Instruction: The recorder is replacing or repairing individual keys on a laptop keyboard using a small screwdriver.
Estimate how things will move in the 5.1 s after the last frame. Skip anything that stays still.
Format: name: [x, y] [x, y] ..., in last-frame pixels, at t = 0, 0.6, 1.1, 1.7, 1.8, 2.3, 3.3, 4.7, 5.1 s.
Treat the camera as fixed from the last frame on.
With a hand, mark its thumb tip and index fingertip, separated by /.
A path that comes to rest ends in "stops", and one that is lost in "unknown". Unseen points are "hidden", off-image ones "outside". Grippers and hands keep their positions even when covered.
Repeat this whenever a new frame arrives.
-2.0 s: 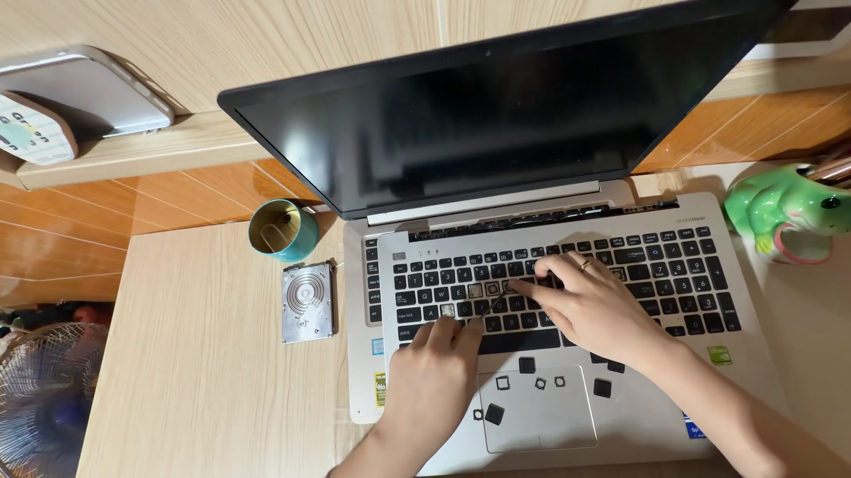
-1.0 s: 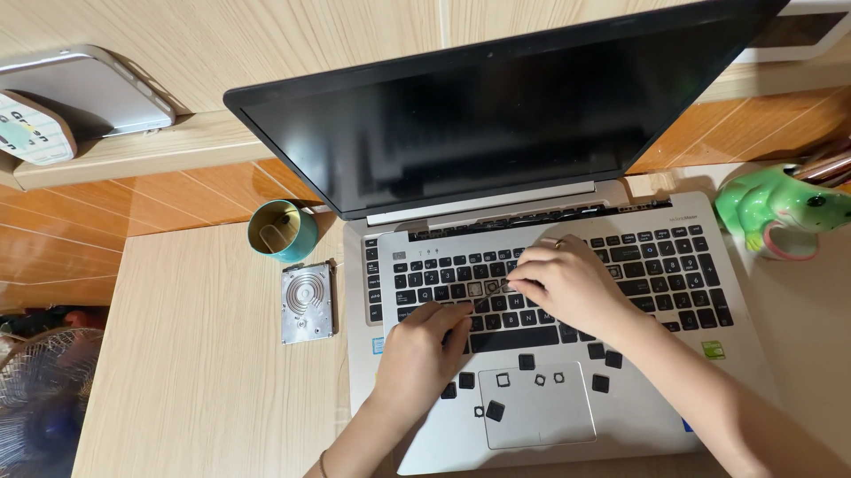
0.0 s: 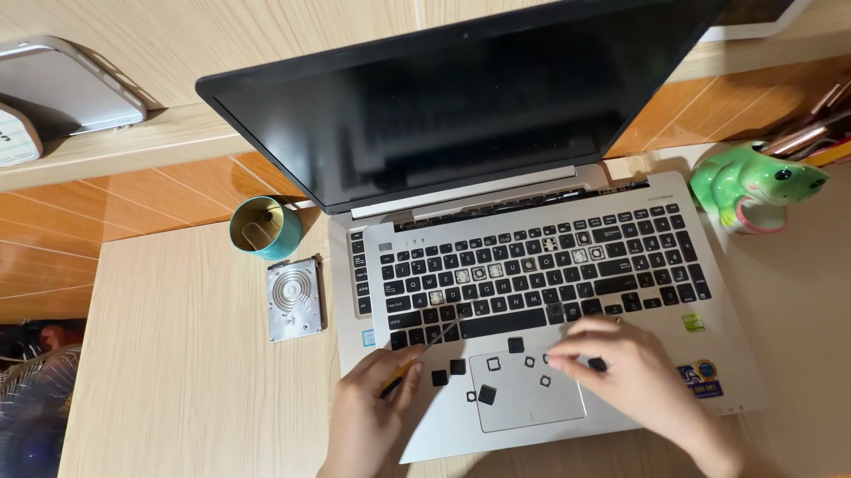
yellow-handled small screwdriver: [414, 361] [444, 310] [442, 307] [429, 310] [409, 324] [406, 340] [554, 274] [559, 276] [567, 273]
small black square key hinge clip: [479, 274] [479, 274] [486, 271] [499, 264] [522, 297] [514, 378] stops
left hand: [418, 367]/[418, 350] [443, 337]/[447, 310] [444, 337]/[441, 305] [428, 323]/[429, 303] [416, 327]/[417, 308] [409, 348]/[408, 334] [544, 297]/[552, 275] [552, 296]/[559, 275] [564, 290]/[564, 276]
right hand: [555, 363]/[554, 353] [519, 284]/[484, 267] [507, 285]/[490, 270] [506, 273]/[507, 271] [523, 302]/[522, 300] [529, 392]/[523, 378] [629, 252]/[608, 235] [623, 263]/[605, 246] [611, 258]/[607, 248]

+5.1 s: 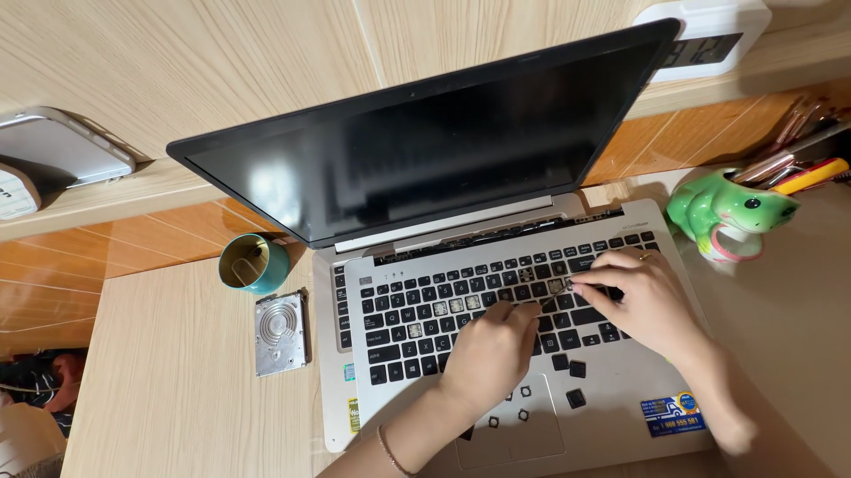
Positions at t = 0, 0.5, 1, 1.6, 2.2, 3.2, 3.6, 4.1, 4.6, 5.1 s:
yellow-handled small screwdriver: [532, 308] [406, 369] [436, 369] [469, 319] [487, 334] [473, 315] [465, 317] [483, 304] [470, 308] [457, 312]
small black square key hinge clip: [570, 283] [547, 378] [536, 399] stops
left hand: [529, 327]/[529, 312] [414, 376]/[414, 358] [434, 385]/[436, 361] [454, 345]/[460, 340] [481, 380]/[479, 332] [457, 351]/[466, 338] [448, 360]/[465, 317] [470, 351]/[471, 341] [481, 300]/[484, 297] [443, 325]/[463, 307]
right hand: [579, 291]/[576, 280] [554, 378]/[553, 369] [544, 364]/[537, 348] [533, 299]/[505, 290] [528, 301]/[507, 292] [519, 302]/[516, 292] [530, 297]/[524, 286] [528, 307]/[514, 293] [525, 304]/[519, 295] [522, 304]/[509, 294]

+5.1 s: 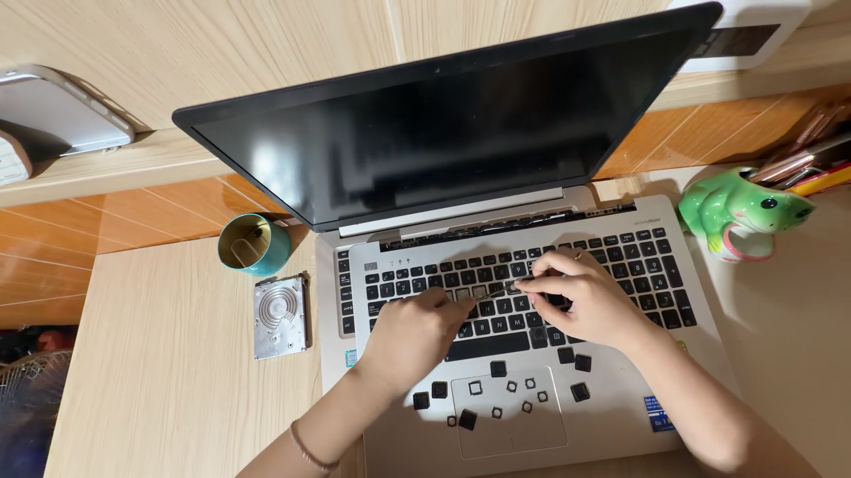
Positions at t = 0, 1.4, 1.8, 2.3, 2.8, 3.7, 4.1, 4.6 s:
yellow-handled small screwdriver: [468, 304] [469, 309] [466, 313] [472, 311] [481, 322] [494, 321] [492, 320] [474, 300]
left hand: [453, 317]/[474, 300] [465, 329]/[472, 309] [468, 322]/[471, 311] [458, 334]/[471, 318] [475, 334]/[479, 323] [476, 358]/[489, 315] [474, 361]/[491, 316] [470, 313]/[481, 297]

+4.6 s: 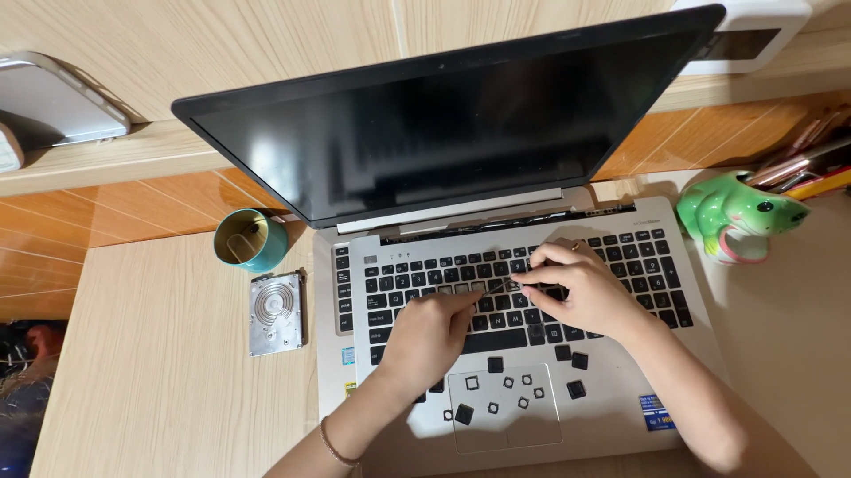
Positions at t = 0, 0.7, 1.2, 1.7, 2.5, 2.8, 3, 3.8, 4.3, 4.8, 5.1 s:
yellow-handled small screwdriver: [472, 299] [403, 350] [433, 350] [475, 305] [417, 312] [338, 343] [324, 358] [343, 369] [348, 374] [342, 367] [333, 358]
black square key hinge frame: [512, 281] [532, 328] [530, 365] stops
small black square key hinge clip: hidden [510, 284] [510, 284] [510, 284] [521, 278] [505, 356] [507, 357] [513, 359] stops
left hand: [469, 311]/[479, 295] [395, 369]/[403, 342] [424, 374]/[434, 342] [448, 332]/[476, 301] [423, 322]/[433, 300] [343, 357]/[346, 332] [330, 372]/[334, 347] [343, 387]/[350, 365] [348, 387]/[354, 366] [342, 386]/[346, 358] [330, 381]/[332, 358]
right hand: [524, 292]/[515, 280] [532, 327]/[531, 322] [540, 359]/[531, 341] [539, 309]/[522, 287] [522, 281]/[522, 276] [505, 359]/[505, 351] [481, 395]/[480, 386] [515, 369]/[515, 356] [548, 344]/[527, 318] [568, 328]/[553, 294] [566, 305]/[559, 276]

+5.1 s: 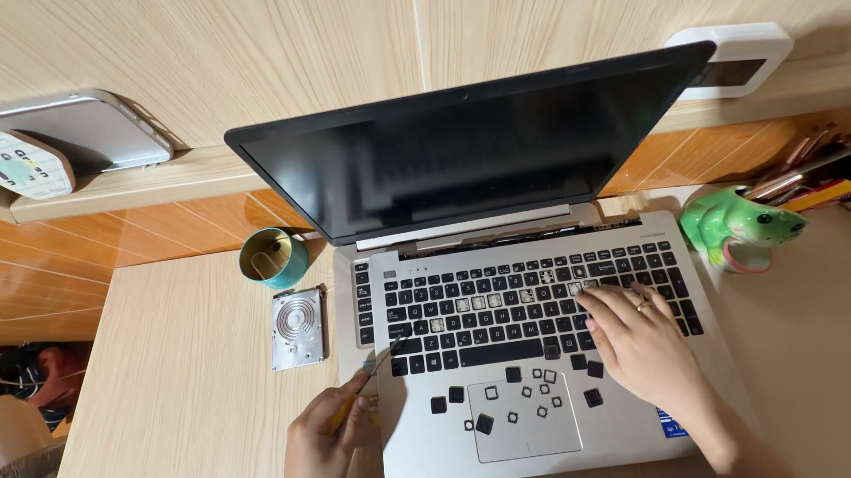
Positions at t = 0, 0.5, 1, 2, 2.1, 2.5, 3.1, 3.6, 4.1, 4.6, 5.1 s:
yellow-handled small screwdriver: [363, 378] [364, 376] [542, 312] [562, 287] [561, 289] [560, 288] [553, 281] [554, 279] [565, 275] [561, 277] [542, 282]
small black square key hinge clip: [578, 272] [578, 272] [578, 272] [578, 272] [578, 272] [578, 272] [578, 272] [578, 272] [584, 270] [597, 263] [594, 255]
left hand: [362, 402]/[362, 378] [367, 395]/[366, 370] [538, 330]/[545, 310] [549, 309]/[558, 294] [552, 313]/[559, 295] [550, 313]/[556, 292] [550, 294]/[557, 286] [558, 287]/[563, 282] [559, 290]/[562, 282] [552, 297]/[556, 284] [533, 302]/[539, 288]
right hand: [593, 321]/[583, 293] [607, 301]/[592, 273] [614, 286]/[594, 267] [601, 280]/[596, 271] [601, 280]/[597, 271] [602, 279]/[597, 268] [597, 281]/[598, 271] [595, 277]/[600, 267] [594, 270]/[601, 264] [604, 263]/[607, 257] [602, 254]/[607, 248]

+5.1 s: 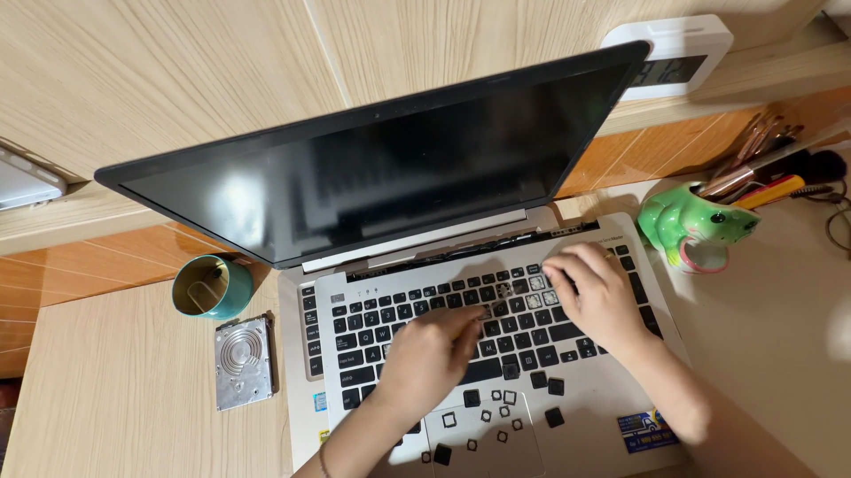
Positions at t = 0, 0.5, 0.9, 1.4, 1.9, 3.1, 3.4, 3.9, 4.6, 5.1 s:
yellow-handled small screwdriver: [476, 312] [355, 379] [328, 444] [318, 451] [314, 444] [241, 436] [246, 444] [250, 433] [255, 421] [364, 369]
small black square key hinge clip: [545, 268] [527, 370] [464, 422] [438, 396] stops
left hand: [474, 329]/[480, 313] [357, 392]/[360, 373] [337, 450]/[343, 428] [327, 459]/[334, 432] [323, 451]/[327, 426] [284, 434]/[276, 396] [393, 359]/[385, 324] [303, 404]/[302, 368] [244, 461]/[242, 428] [365, 410]/[367, 365]
right hand: [548, 271]/[552, 265] [538, 369]/[529, 359] [475, 427]/[470, 410] [443, 404]/[432, 391] [448, 399]/[431, 384] [482, 363]/[469, 325] [432, 355]/[423, 310] [408, 320]/[407, 303] [418, 308]/[409, 299] [430, 307]/[403, 303]

